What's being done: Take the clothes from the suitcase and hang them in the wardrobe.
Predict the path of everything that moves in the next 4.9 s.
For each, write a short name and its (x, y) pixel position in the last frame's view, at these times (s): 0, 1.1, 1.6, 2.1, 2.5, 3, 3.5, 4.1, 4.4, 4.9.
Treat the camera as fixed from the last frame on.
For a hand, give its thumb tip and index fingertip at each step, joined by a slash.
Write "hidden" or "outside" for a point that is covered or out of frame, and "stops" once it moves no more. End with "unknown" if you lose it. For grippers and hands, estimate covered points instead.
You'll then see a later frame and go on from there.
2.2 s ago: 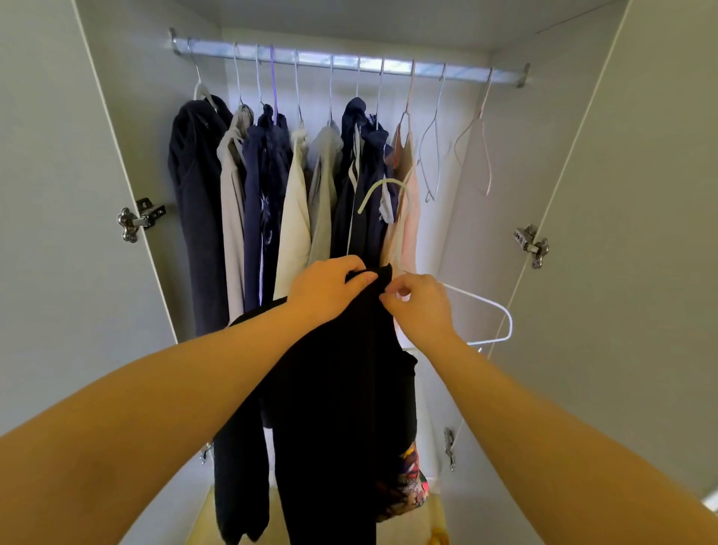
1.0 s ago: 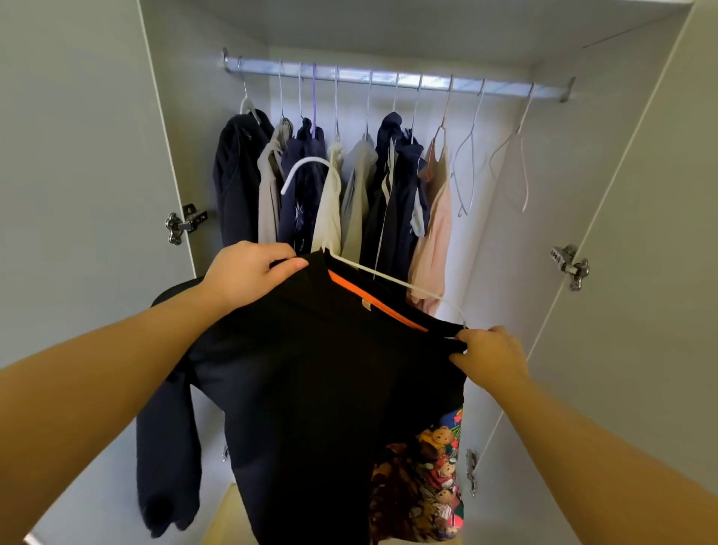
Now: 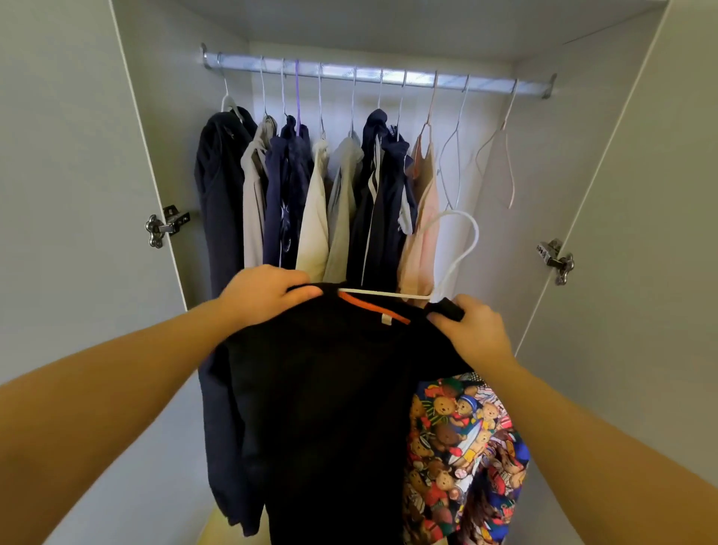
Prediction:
black sweatshirt with teddy-bear print sleeve: (348, 416) (365, 432) (454, 454) (503, 387) (477, 284) (470, 189) (455, 209) (454, 262) stops
white clothes hanger: (432, 298) (409, 290) (487, 326) (517, 261) (501, 192) (482, 106) (462, 130) (468, 128) (468, 128) hidden
left hand: (330, 291)/(316, 288) (365, 284)/(367, 289) (400, 309)/(402, 305) (419, 252)/(422, 254) (442, 192)/(454, 186) (448, 154)/(444, 157) (438, 150)/(439, 150) (411, 224)/(412, 209) (353, 326)/(352, 315) (89, 542)/(105, 516)
right hand: (427, 309)/(443, 320) (434, 309)/(458, 336) (501, 359)/(494, 372) (518, 282)/(507, 292) (507, 213)/(498, 229) (494, 120)/(497, 129) (468, 143)/(469, 151) (431, 229)/(433, 226) (373, 337)/(373, 339) (164, 525)/(157, 540)

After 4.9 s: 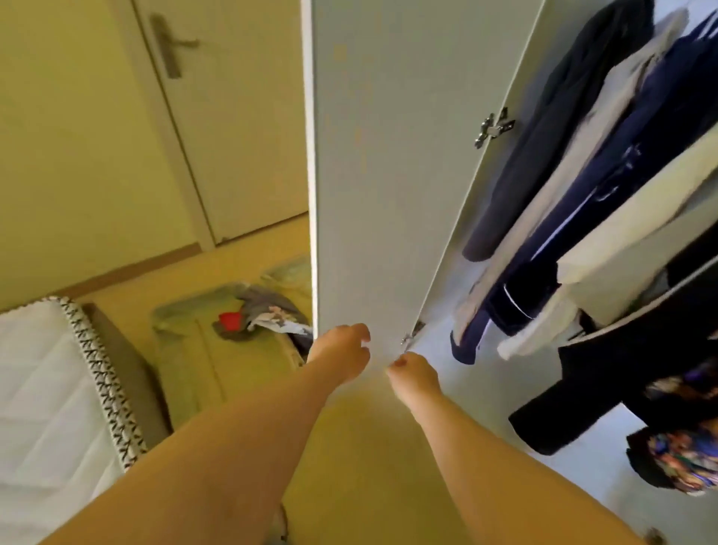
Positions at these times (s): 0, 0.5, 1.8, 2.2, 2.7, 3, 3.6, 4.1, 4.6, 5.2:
grey T-shirt with pink lettering: (273, 315) (273, 315) (273, 315) (265, 319) (241, 337) (231, 343) (244, 335) (224, 343) (226, 303) (238, 321)
red garment: (230, 321) (230, 321) (230, 321) (230, 321) (213, 323) (258, 364) (266, 314) (245, 316) (244, 300) (145, 298)
left hand: (362, 341)/(369, 332) (202, 325)/(208, 323) (241, 335)/(246, 335) (244, 339)/(245, 336) (234, 302)/(237, 307) (208, 311)/(213, 308) (227, 291)/(227, 300) (190, 292)/(193, 295) (163, 247)/(165, 254) (216, 207)/(206, 212)
right hand: (400, 366)/(393, 371) (237, 347)/(237, 349) (279, 330)/(283, 332) (288, 328)/(285, 332) (236, 311)/(228, 311) (240, 305)/(235, 305) (240, 295)/(230, 300) (236, 301)/(240, 303) (233, 244)/(230, 242) (229, 250)/(231, 255)

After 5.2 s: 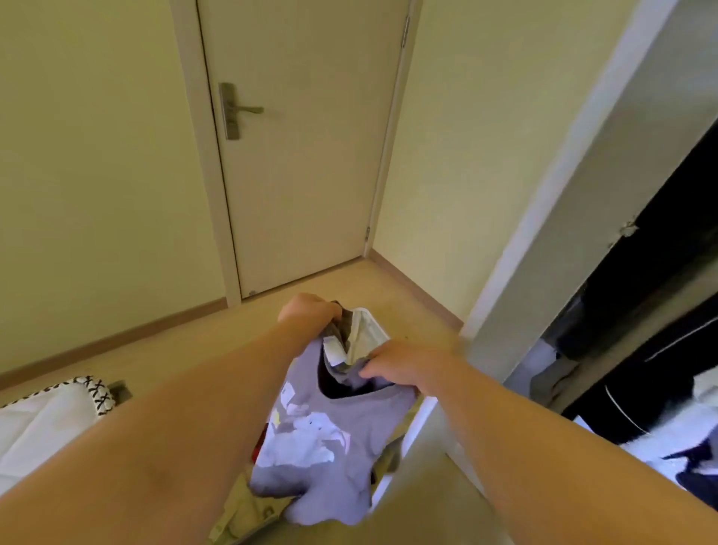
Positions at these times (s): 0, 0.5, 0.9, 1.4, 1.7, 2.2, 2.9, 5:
grey T-shirt with pink lettering: (325, 433) outside outside outside outside outside outside outside
left hand: (336, 311)/(331, 321) (492, 421)/(485, 459) outside/(702, 483) outside outside outside outside outside
right hand: (361, 374)/(362, 380) (619, 486)/(597, 471) outside outside outside outside outside unknown

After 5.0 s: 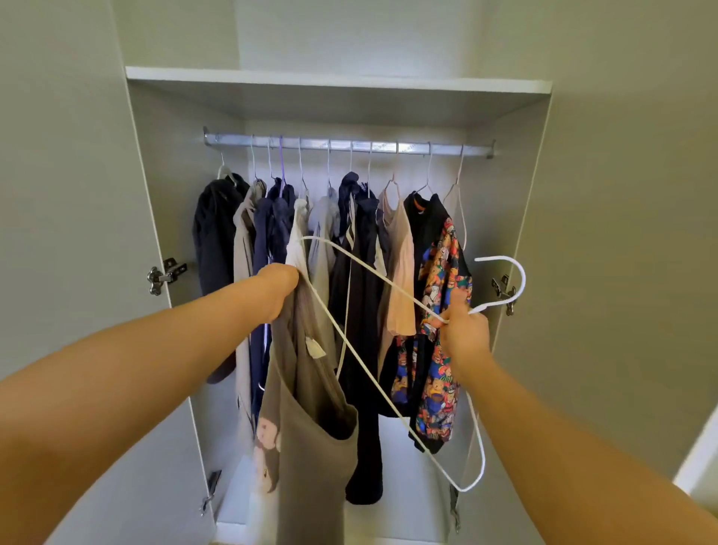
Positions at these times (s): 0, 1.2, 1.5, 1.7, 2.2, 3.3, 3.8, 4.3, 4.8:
grey T-shirt with pink lettering: (303, 427) (343, 466) (359, 433) (363, 441) (338, 441) (277, 438) (299, 456) (312, 481) (325, 500)
white clothes hanger: (421, 348) (436, 366) (428, 355) (427, 345) (402, 306) (344, 298) (294, 296) (286, 330) (316, 351)
left hand: (296, 274)/(305, 285) (313, 300)/(311, 301) (417, 317)/(421, 314) (416, 327)/(405, 308) (382, 274)/(369, 277) (324, 265)/(309, 288) (273, 273)/(252, 302) (260, 320)/(234, 334) (303, 336)/(311, 327)
right hand: (452, 291)/(441, 318) (452, 300)/(450, 332) (430, 300)/(419, 319) (426, 288)/(424, 314) (370, 355)/(373, 339) (357, 408)/(367, 404) (408, 413)/(399, 406) (435, 361)/(435, 371) (381, 347)/(391, 366)

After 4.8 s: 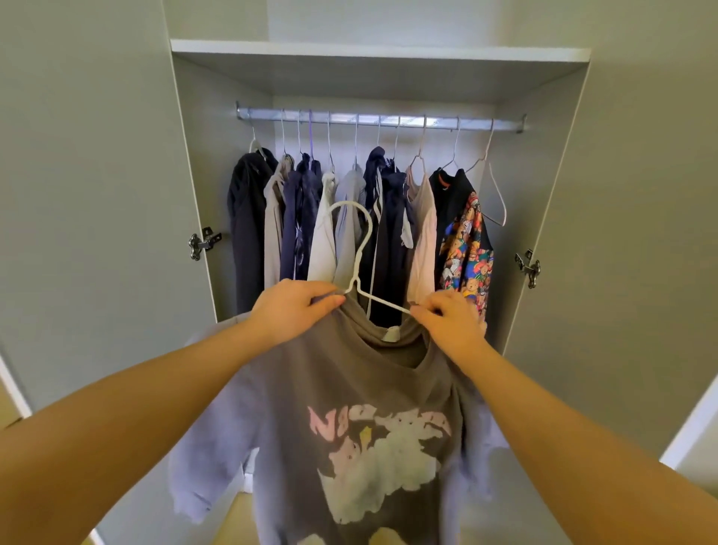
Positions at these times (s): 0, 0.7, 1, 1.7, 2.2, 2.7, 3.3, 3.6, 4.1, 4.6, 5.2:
grey T-shirt with pink lettering: (359, 433) (369, 435) (361, 441) (364, 440) (389, 442) (495, 407) (471, 301) (469, 275) (472, 281) (452, 245) (421, 223)
white clothes hanger: (357, 298) (380, 289) (372, 281) (392, 284) (422, 307) (467, 291) (461, 223) (457, 205) (468, 209) (445, 163) (430, 149)
pale pink top: (421, 242) (421, 242) (421, 242) (421, 242) (421, 242) (421, 242) (427, 236) (425, 232) (388, 250) (408, 247) (389, 236)
left hand: (340, 291)/(346, 286) (355, 287)/(340, 296) (347, 277)/(344, 287) (348, 281)/(326, 299) (378, 293)/(374, 281) (409, 275)/(412, 281) (428, 210)/(438, 200) (447, 197)/(445, 192) (394, 190)/(394, 169) (412, 181)/(410, 181) (399, 178)/(401, 184)
right hand: (410, 305)/(421, 321) (429, 283)/(433, 304) (462, 286)/(460, 303) (483, 290)/(478, 316) (478, 323)/(483, 337) (486, 319)/(477, 325) (475, 234)/(468, 239) (471, 209)/(468, 219) (482, 209)/(487, 217) (460, 167)/(457, 172) (436, 161)/(434, 166)

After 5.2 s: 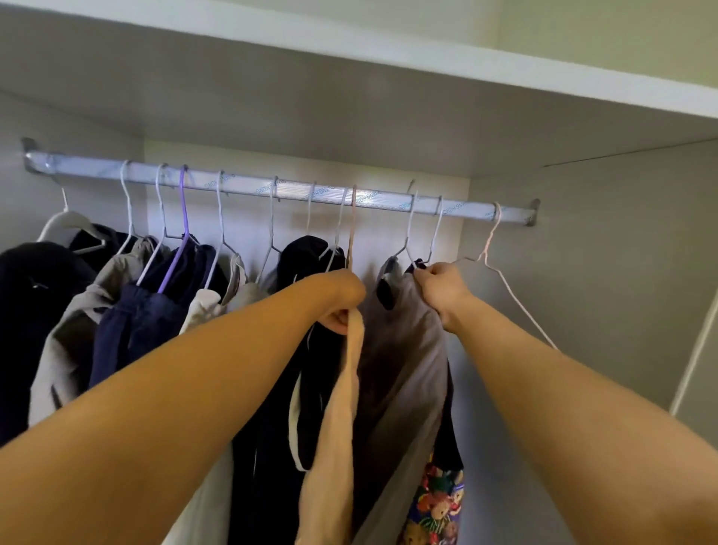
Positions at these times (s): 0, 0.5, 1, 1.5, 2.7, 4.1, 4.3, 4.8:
grey T-shirt with pink lettering: (398, 393) (400, 424) (392, 424) (377, 453) outside hidden hidden hidden
white clothes hanger: (406, 253) (398, 270) (376, 250) (375, 267) hidden hidden hidden hidden
pale pink top: (334, 427) (334, 450) (346, 459) (342, 475) outside hidden hidden hidden
left hand: (352, 299)/(356, 311) (348, 302)/(349, 314) (364, 298)/(363, 310) (363, 311)/(349, 297) unknown
right hand: (417, 272)/(416, 284) (412, 298)/(415, 308) (387, 274)/(388, 297) (376, 314)/(378, 332) unknown

